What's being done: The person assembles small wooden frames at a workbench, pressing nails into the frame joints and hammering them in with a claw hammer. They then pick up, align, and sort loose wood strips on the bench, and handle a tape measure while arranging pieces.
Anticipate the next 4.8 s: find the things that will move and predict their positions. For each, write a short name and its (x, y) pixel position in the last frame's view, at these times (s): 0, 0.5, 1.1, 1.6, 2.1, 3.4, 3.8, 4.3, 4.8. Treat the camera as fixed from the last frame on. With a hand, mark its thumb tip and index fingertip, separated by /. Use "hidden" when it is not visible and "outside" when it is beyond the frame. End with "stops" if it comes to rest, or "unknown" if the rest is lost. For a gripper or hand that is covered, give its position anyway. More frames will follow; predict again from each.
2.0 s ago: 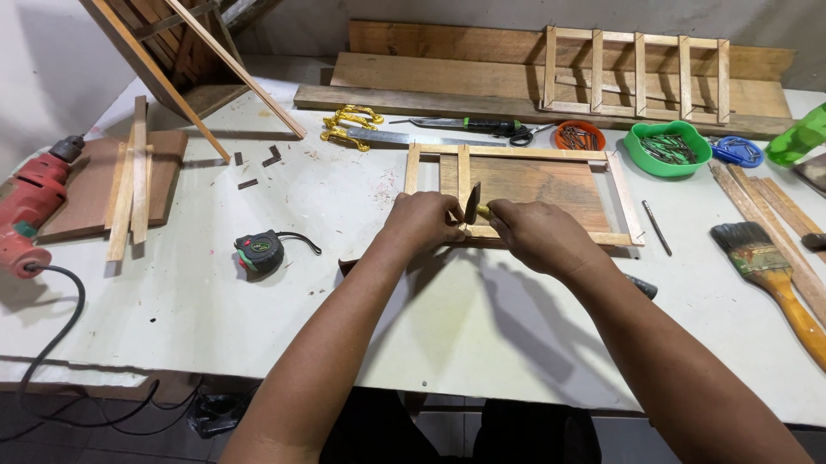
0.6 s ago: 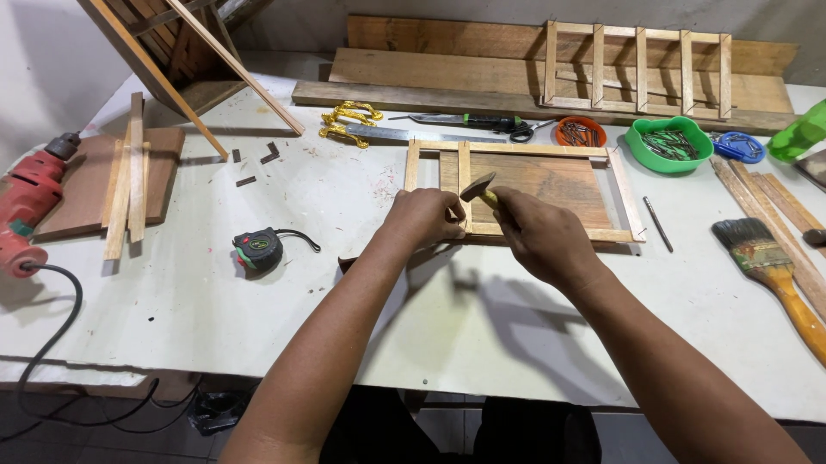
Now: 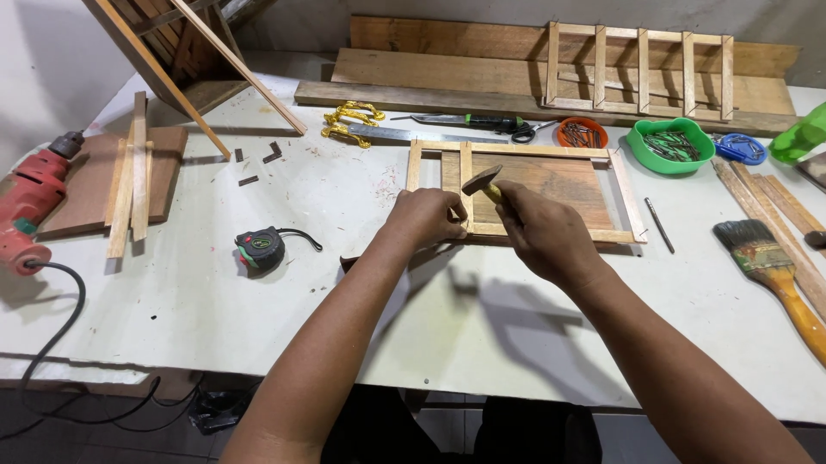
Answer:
small hammer with yellow and black handle: (542, 236) (542, 236) (537, 248) (558, 254) (663, 250) (735, 248) (722, 262) stops
thin metal nail punch: (659, 226) (659, 226) (659, 226) (659, 226) hidden hidden (676, 222) (680, 178) (528, 166)
left hand: (464, 240)/(459, 221) (464, 240)/(459, 221) (464, 240)/(458, 220) (467, 235)/(468, 206) (604, 187)/(606, 171) (682, 203)/(680, 194) (653, 207)/(661, 206) (672, 183)/(662, 134) (529, 171)/(521, 145)
right hand: (500, 207)/(499, 187) (500, 208)/(499, 194) (496, 218)/(491, 199) (518, 220)/(522, 204) (616, 214)/(631, 196) (691, 212)/(696, 202) (676, 235)/(686, 238) (673, 200)/(674, 205) (530, 182)/(534, 187)

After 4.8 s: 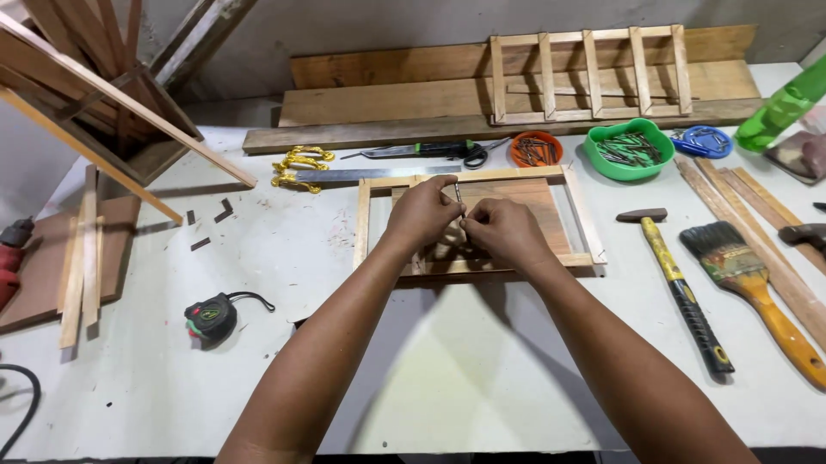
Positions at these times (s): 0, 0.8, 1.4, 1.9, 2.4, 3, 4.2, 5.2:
small hammer with yellow and black handle: (675, 280) (675, 280) (688, 303) (690, 292) (550, 260) (482, 263) (473, 253) (468, 258)
thin metal nail punch: (460, 206) (453, 224) (448, 237) (448, 237) hidden hidden (408, 194) (404, 198)
left hand: (463, 209)/(454, 179) (484, 214)/(488, 197) (657, 258)/(658, 249) (665, 254)/(665, 243) (523, 224)/(519, 210) (440, 235)/(429, 218) (404, 182)/(421, 194) (402, 181)/(415, 195)
right hand: (466, 221)/(473, 224) (488, 229)/(503, 228) (674, 269)/(672, 257) (660, 266)/(684, 248) (519, 238)/(538, 215) (464, 240)/(470, 219) (452, 230)/(451, 201) (449, 235)/(449, 205)

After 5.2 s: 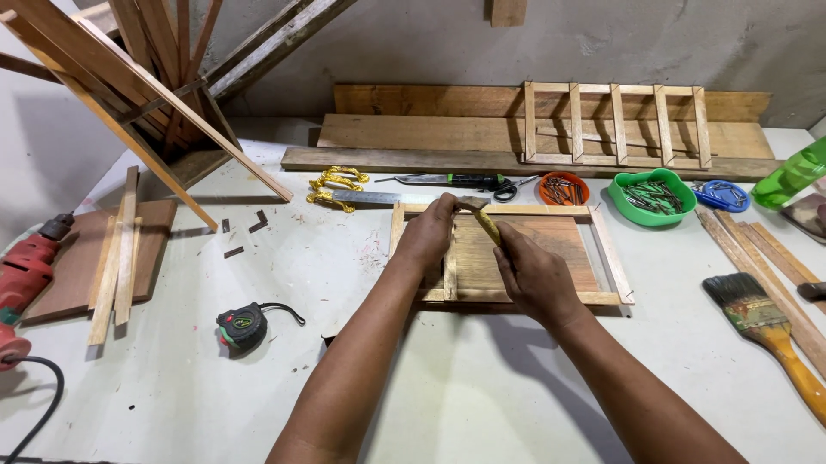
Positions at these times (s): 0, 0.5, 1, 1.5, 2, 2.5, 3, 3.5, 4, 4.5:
small hammer with yellow and black handle: (521, 271) (522, 269) (544, 292) (550, 310) (558, 306) (560, 300) (559, 295) (555, 298) (561, 309) (559, 315)
thin metal nail punch: (452, 214) (454, 213) (473, 241) (478, 251) (480, 253) (478, 255) (478, 252) (476, 255) (492, 257) (491, 260)
left hand: (451, 198)/(459, 212) (451, 192)/(462, 213) (471, 248)/(472, 235) (473, 266)/(475, 255) (473, 266)/(475, 255) (472, 269)/(474, 260) (471, 265)/(472, 254) (470, 267)/(471, 258) (483, 268)/(485, 257) (482, 271)/(485, 260)
right hand: (497, 251)/(499, 222) (496, 248)/(500, 223) (534, 268)/(520, 252) (539, 283)/(538, 240) (546, 282)/(547, 237) (546, 277)/(541, 233) (545, 275)/(536, 232) (542, 273)/(535, 231) (550, 283)/(548, 238) (549, 291)/(549, 246)

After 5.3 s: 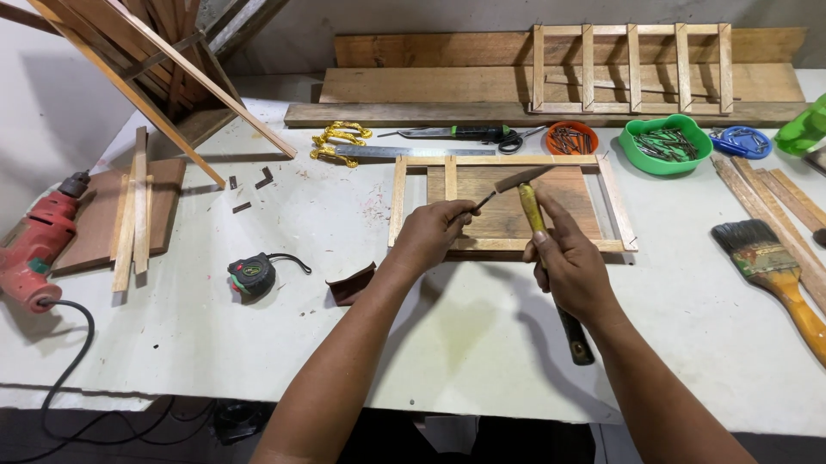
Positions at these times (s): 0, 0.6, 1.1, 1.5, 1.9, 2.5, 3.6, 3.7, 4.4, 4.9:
small hammer with yellow and black handle: (550, 260) (552, 259) (559, 259) (590, 268) (669, 261) (683, 253) (682, 238) stops
thin metal nail punch: (479, 206) (479, 206) (480, 207) (545, 218) (634, 230) (647, 243) (655, 216) stops
wide paintbrush with orange wooden handle: (777, 281) (777, 281) (777, 281) (777, 281) (777, 281) (777, 281) (795, 284) (799, 285) (623, 209) (489, 171)
left hand: (469, 217)/(475, 207) (471, 217)/(474, 207) (473, 217)/(475, 206) (548, 229)/(545, 218) (654, 233)/(629, 183) (659, 207)/(651, 190) (791, 270)/(791, 260) (786, 274)/(796, 262) (606, 200)/(625, 180) (479, 204)/(471, 180)
right hand: (539, 235)/(538, 192) (542, 232)/(542, 188) (550, 234)/(552, 189) (586, 247)/(588, 215) (670, 236)/(678, 211) (693, 231)/(696, 218) (809, 296)/(817, 276) (810, 294)/outside (639, 219)/(629, 201) (495, 205)/(484, 172)

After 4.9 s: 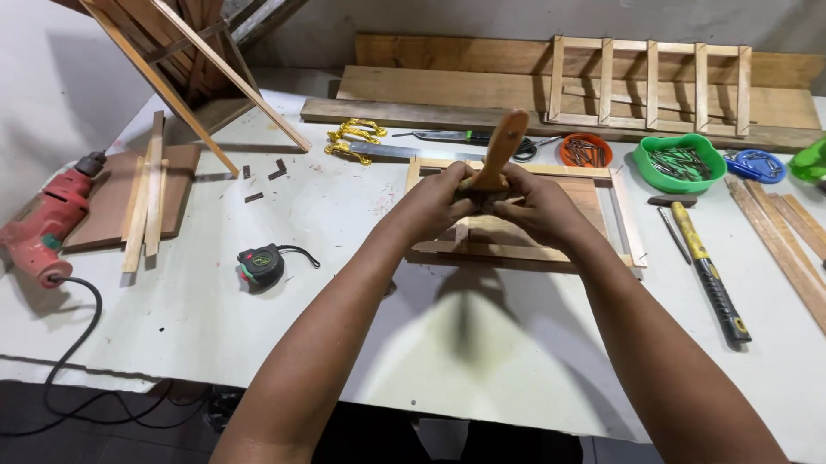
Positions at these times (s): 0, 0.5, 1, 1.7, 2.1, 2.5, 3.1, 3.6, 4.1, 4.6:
wide paintbrush with orange wooden handle: (492, 174) (469, 166) (467, 187) (467, 151) (480, 171) (464, 148) (476, 179) (470, 146) (476, 165) (466, 144)
left hand: (478, 205)/(472, 181) (448, 238)/(437, 175) (450, 237)/(426, 177) (435, 215)/(429, 170) (418, 203)/(428, 174) (427, 210)/(430, 179) (423, 208)/(428, 182) (422, 208)/(430, 183) (432, 211)/(427, 199) (449, 215)/(430, 188)
right hand: (494, 208)/(487, 174) (469, 191)/(464, 172) (479, 202)/(462, 177) (474, 169)/(469, 145) (475, 198)/(468, 177) (466, 163)/(464, 142) (478, 208)/(471, 187) (476, 159)/(475, 136) (473, 190)/(475, 175) (475, 163)/(474, 137)

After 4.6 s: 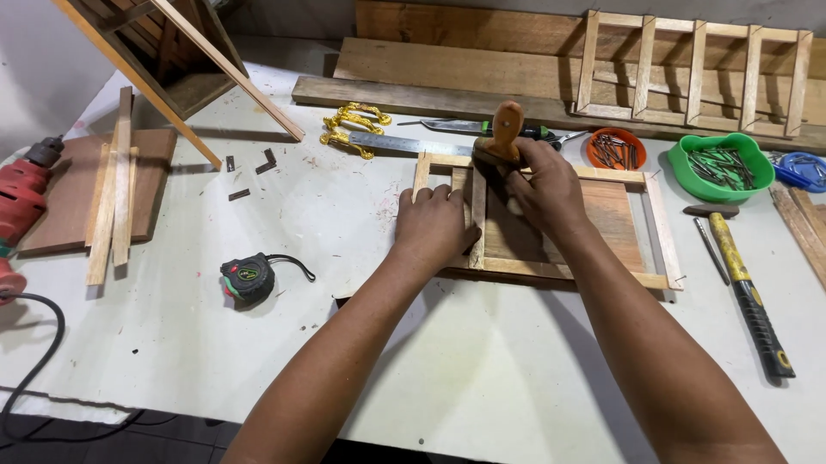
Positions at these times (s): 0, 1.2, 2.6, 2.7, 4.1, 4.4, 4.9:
wide paintbrush with orange wooden handle: (501, 150) (568, 218) (581, 166) (595, 164) (804, 314) stops
left hand: (475, 234)/(453, 200) (472, 247)/(459, 212) (530, 225)/(518, 163) (555, 226)/(545, 169) (816, 390)/(809, 344) (799, 378)/(793, 340) (580, 304)/(576, 279)
right hand: (511, 173)/(512, 142) (547, 255)/(562, 211) (554, 199)/(585, 154) (572, 208)/(604, 161) (825, 327)/outside (814, 321)/(825, 302) (594, 296)/(591, 267)

